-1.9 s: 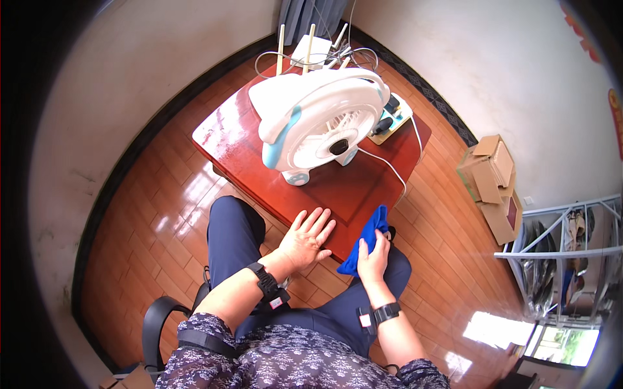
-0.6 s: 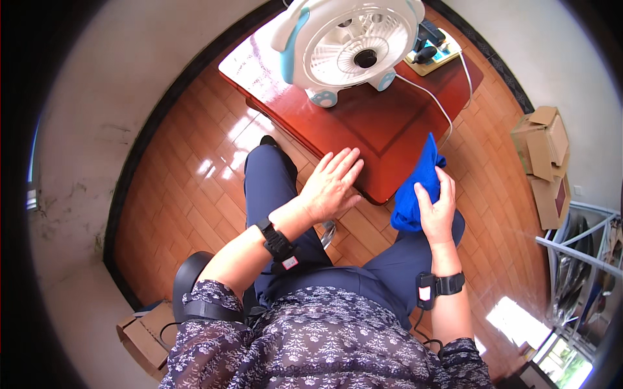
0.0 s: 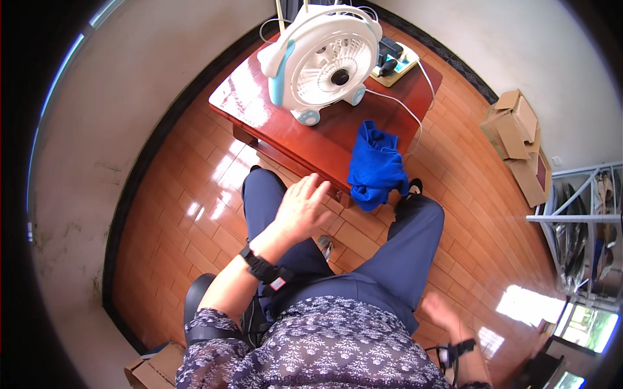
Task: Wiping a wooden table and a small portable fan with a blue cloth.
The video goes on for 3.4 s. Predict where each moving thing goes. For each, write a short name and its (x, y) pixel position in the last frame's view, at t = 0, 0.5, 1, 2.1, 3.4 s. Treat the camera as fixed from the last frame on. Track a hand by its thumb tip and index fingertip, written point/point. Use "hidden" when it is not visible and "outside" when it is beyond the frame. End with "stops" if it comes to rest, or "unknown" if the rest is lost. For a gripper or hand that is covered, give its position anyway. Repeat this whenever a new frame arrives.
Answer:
left hand: (326, 213)/(326, 181) (335, 209)/(340, 174) (329, 221)/(333, 181) (361, 207)/(348, 165) (375, 181)/(350, 158)
right hand: (422, 305)/(422, 302) (396, 347)/(401, 337) (415, 330)/(418, 319) (481, 252)/(478, 242) (391, 178)/(384, 159)

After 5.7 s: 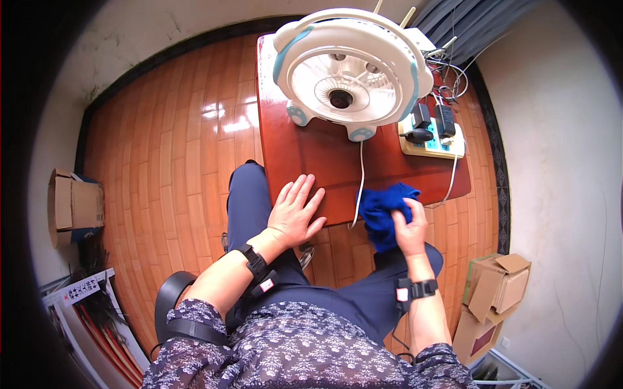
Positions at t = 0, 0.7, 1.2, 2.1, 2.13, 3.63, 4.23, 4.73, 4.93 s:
blue cloth: (385, 212) (456, 182) (442, 192) (451, 188) (451, 188) (446, 207) (390, 231) (375, 236) (393, 228)
right hand: (398, 211)/(407, 199) (459, 170)/(469, 167) (443, 188)/(451, 182) (447, 177)/(459, 167) (450, 177)/(462, 167) (451, 210)/(445, 187) (399, 229)/(398, 200) (384, 234)/(381, 204) (408, 225)/(406, 200)

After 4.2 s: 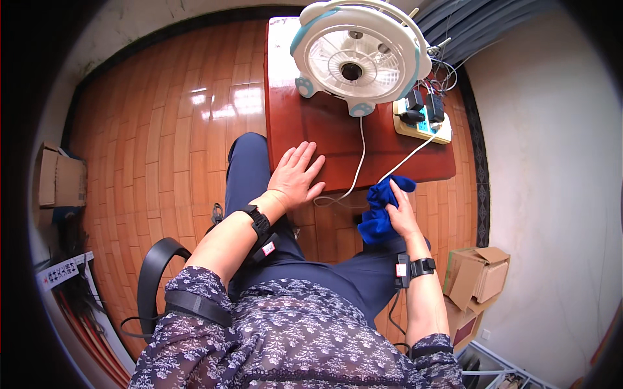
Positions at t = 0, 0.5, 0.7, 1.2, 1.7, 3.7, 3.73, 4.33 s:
blue cloth: (381, 208) (367, 211) (384, 205) (420, 181) (435, 180) (371, 177) (370, 177) (373, 161)
right hand: (389, 206)/(390, 178) (376, 209)/(374, 181) (398, 202)/(397, 178) (422, 173)/(433, 163) (442, 167)/(452, 163) (368, 173)/(377, 160) (368, 175)/(377, 161) (373, 140)/(385, 134)

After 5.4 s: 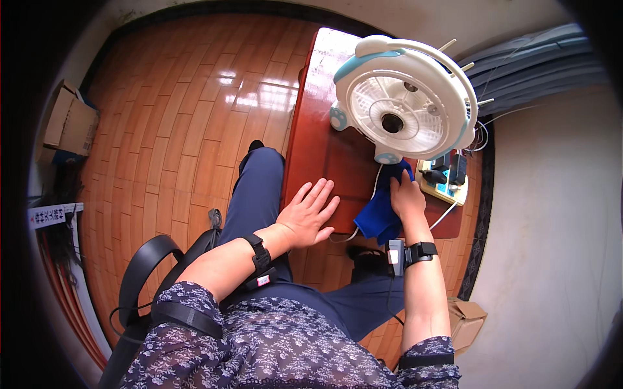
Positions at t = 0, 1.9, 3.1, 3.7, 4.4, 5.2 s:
blue cloth: (384, 203) (378, 206) (372, 207) (369, 213) (360, 198) (332, 175)
left hand: (330, 229)/(335, 197) (328, 228)/(333, 197) (331, 228)/(336, 196) (332, 228)/(337, 196) (320, 197)/(318, 173) (325, 197)/(320, 165)
right hand: (392, 177)/(404, 169) (385, 191)/(393, 177) (378, 189)/(390, 178) (375, 197)/(386, 186) (381, 201)/(384, 178) (328, 209)/(331, 181)

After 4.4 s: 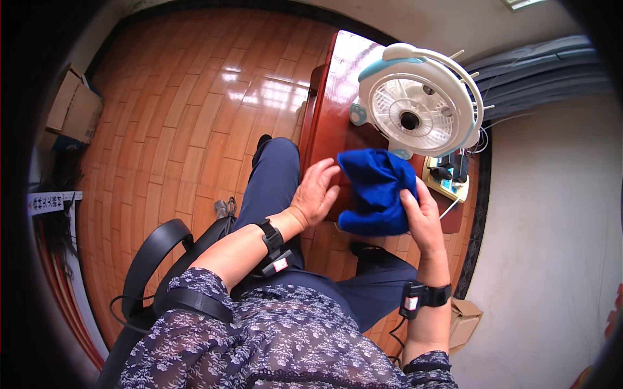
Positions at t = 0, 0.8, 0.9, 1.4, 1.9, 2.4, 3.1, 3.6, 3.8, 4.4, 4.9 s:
blue cloth: (376, 190) (346, 168) (343, 173) (341, 188) (375, 198) (386, 201) (347, 172) (349, 175) (345, 180) (332, 193) (365, 194)
left hand: (336, 189)/(335, 166) (339, 190)/(336, 159) (337, 201)/(332, 167) (321, 224)/(329, 192) (351, 220)/(375, 188) (365, 214)/(394, 182) (334, 215)/(331, 186) (339, 189)/(350, 157) (331, 202)/(337, 169) (309, 213)/(320, 192) (349, 200)/(359, 184)
right hand: (396, 193)/(398, 172) (341, 201)/(345, 174) (341, 207)/(343, 181) (342, 224)/(342, 204) (366, 218)/(378, 196) (379, 211)/(397, 184) (352, 208)/(343, 180) (364, 200)/(367, 174) (364, 201)/(359, 177) (343, 216)/(333, 190) (372, 213)/(380, 186)

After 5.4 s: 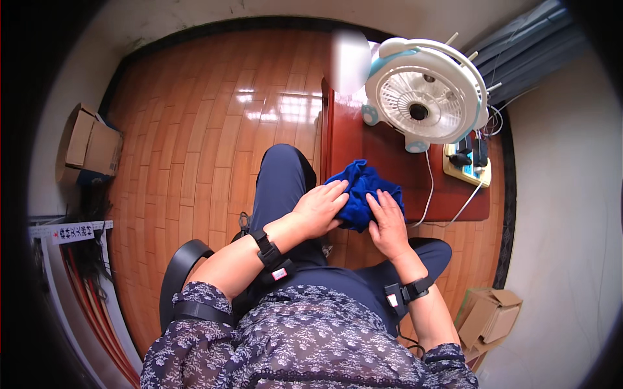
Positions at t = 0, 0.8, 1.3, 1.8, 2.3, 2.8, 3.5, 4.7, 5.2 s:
blue cloth: (360, 194) (371, 186) (371, 178) (367, 176) (367, 190) (368, 175) (363, 169) (363, 197) (396, 199)
left hand: (338, 222)/(347, 194) (346, 225)/(360, 199) (354, 219)/(359, 200) (357, 210)/(360, 194) (346, 227)/(370, 184) (360, 203)/(372, 160) (352, 190)/(367, 155) (350, 219)/(372, 188) (386, 219)/(410, 190)
right hand: (375, 221)/(371, 194) (384, 215)/(386, 186) (388, 197)/(379, 170) (382, 194)/(372, 167) (379, 221)/(380, 192) (380, 194)/(379, 167) (375, 193)/(372, 165) (371, 224)/(373, 201) (405, 223)/(411, 202)

